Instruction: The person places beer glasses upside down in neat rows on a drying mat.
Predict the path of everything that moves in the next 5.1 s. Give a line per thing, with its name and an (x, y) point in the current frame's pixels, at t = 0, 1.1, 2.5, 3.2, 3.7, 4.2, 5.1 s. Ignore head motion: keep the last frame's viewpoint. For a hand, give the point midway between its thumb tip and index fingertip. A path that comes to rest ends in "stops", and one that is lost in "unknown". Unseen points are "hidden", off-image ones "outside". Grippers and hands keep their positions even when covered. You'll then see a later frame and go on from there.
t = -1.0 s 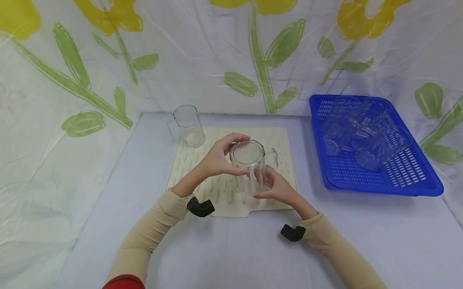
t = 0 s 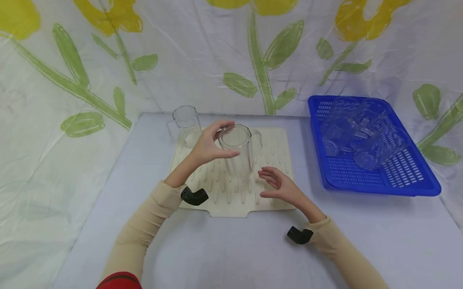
clear glass beer mug: (237, 150) (226, 130) (232, 128) stops
left hand: (233, 138) (221, 115) (230, 116) stops
right hand: (258, 181) (277, 178) (272, 186) (268, 189) (275, 187) (287, 178) (350, 141)

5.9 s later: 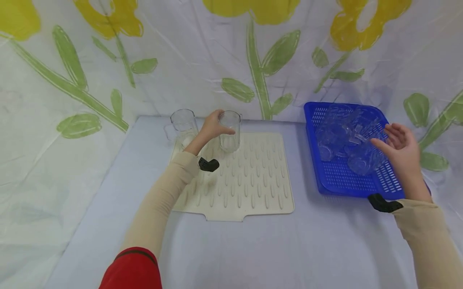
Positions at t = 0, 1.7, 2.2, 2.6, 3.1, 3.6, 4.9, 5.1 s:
clear glass beer mug: (370, 156) hidden (368, 156) (368, 157) (368, 157) (378, 156) (394, 155) (392, 155)

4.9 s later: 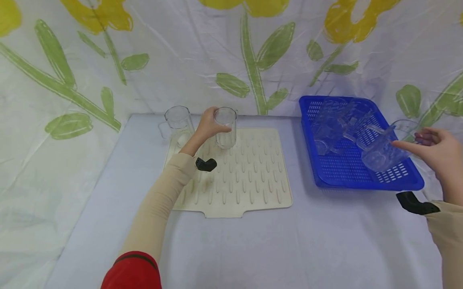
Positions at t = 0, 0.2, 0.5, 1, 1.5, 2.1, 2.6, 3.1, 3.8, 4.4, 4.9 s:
clear glass beer mug: (389, 147) (388, 147) (379, 147) (352, 152) (340, 156) (320, 166) (307, 170) (293, 173) (285, 177) (281, 173) (280, 172)
right hand: (412, 134) (412, 133) (404, 131) (372, 141) (360, 148) (334, 155) (320, 159) (301, 161) (293, 165) (291, 162) (293, 161)

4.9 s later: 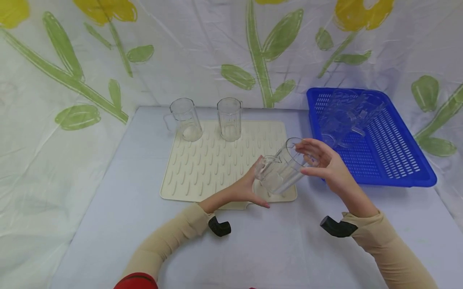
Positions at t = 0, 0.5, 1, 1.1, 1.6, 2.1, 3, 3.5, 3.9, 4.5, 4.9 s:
clear glass beer mug: (284, 167) (283, 167) (279, 167) (277, 167) (276, 165) (271, 164) (267, 162) (267, 164) (268, 164) (269, 144) (266, 134)
left hand: (263, 178) (269, 179) (262, 176) (258, 175) (248, 162) (247, 153) (261, 143) (264, 145) (267, 146) (268, 130) (266, 114)
right hand: (297, 155) (296, 155) (300, 159) (300, 160) (297, 167) (290, 173) (267, 180) (264, 181) (263, 182) (260, 189) (261, 197)

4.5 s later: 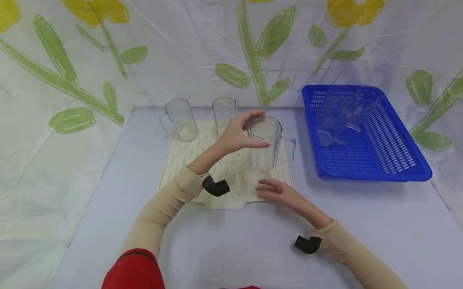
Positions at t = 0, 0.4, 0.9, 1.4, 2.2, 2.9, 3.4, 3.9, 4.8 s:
clear glass beer mug: (264, 143) (260, 132) (260, 124) (266, 119) stops
left hand: (263, 128) (261, 112) (260, 106) (267, 103) (271, 102) (266, 103) stops
right hand: (257, 188) (258, 196) (262, 195) (267, 196) (274, 197) stops

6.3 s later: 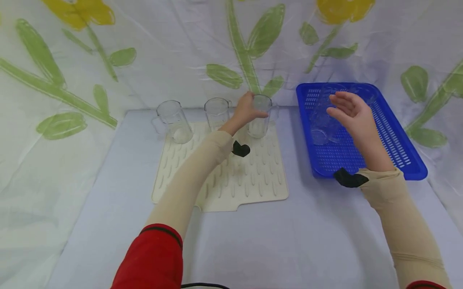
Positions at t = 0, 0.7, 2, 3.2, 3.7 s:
right hand: (330, 101) (341, 88) (338, 108) (335, 110) (333, 110)

